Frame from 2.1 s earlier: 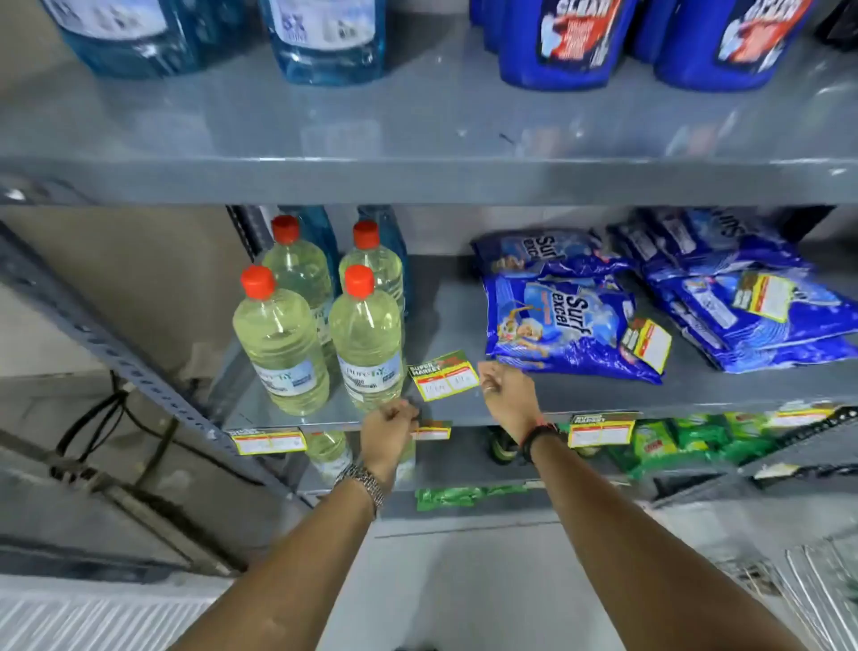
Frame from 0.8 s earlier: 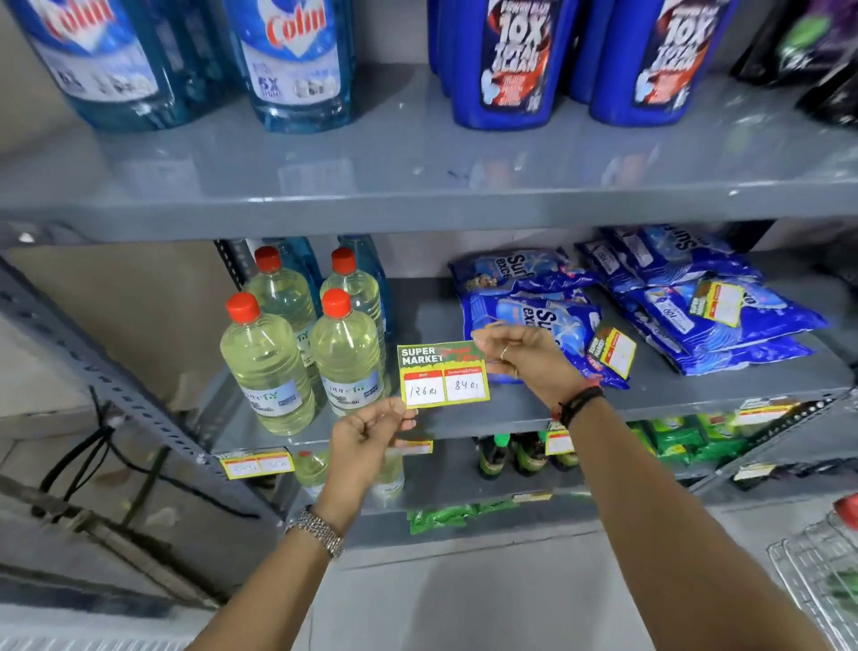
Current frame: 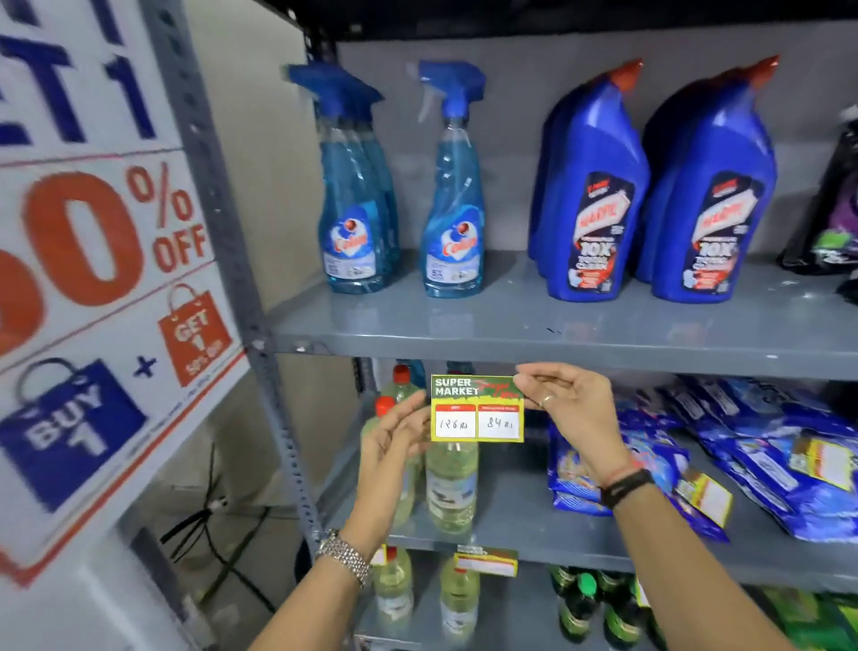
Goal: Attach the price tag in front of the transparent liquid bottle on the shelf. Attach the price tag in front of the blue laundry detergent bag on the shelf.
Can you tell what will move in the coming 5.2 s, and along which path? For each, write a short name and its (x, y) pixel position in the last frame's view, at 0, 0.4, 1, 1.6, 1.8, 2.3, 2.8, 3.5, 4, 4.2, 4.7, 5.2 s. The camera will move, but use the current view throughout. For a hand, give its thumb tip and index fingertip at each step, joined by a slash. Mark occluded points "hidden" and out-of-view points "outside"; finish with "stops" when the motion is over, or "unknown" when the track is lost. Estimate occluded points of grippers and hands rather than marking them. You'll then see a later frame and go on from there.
yellow and green price tag: (477, 408) (385, 375) (382, 366) stops
yellow and green price tag: (705, 495) (705, 495) (705, 495) (705, 495) (705, 495) (705, 495) (701, 495) (694, 496) (710, 479) (725, 461) (752, 435) (691, 380)
left hand: (420, 416)/(427, 395) (342, 356)/(344, 351) (343, 343)/(343, 340) (376, 334)/(379, 327) (370, 334)/(374, 324) (333, 353)/(369, 320) (508, 448)/(521, 435) (667, 500)/(678, 506) (676, 458)/(672, 458) (688, 438)/(689, 439) (709, 413)/(706, 410) (659, 351)/(653, 350)
right hand: (516, 380)/(517, 370) (418, 343)/(422, 338) (417, 342)/(418, 336) (370, 338)/(403, 318) (391, 337)/(405, 319) (436, 341)/(407, 319) (659, 409)/(654, 404) (699, 467)/(688, 464) (744, 459)/(733, 459) (766, 444)/(751, 443) (799, 418)/(790, 400) (738, 359)/(740, 357)

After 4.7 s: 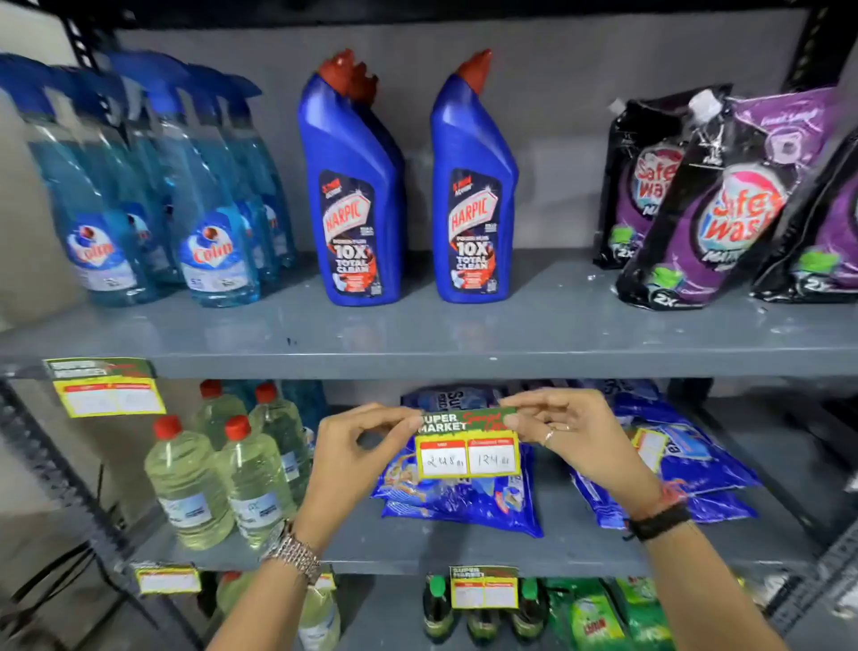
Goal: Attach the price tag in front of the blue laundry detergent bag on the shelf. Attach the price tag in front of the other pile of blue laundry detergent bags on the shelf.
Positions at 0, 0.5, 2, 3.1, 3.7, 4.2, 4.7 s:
yellow and green price tag: (466, 443) (410, 390) (409, 382) hidden hidden (430, 386) (430, 386)
yellow and green price tag: (648, 447) (648, 447) (648, 447) (648, 447) (646, 452) (688, 448) (757, 464)
left hand: (419, 423)/(423, 420) (368, 362)/(370, 359) (372, 362)/(377, 340) (614, 464)/(612, 469) (610, 452)/(622, 461) (645, 421)/(652, 423) (700, 432)/(704, 430)
right hand: (503, 424)/(498, 406) (450, 366)/(447, 364) (452, 354)/(424, 336) (706, 444)/(684, 432) (658, 424)/(655, 429) (710, 422)/(703, 415) (781, 430)/(786, 421)

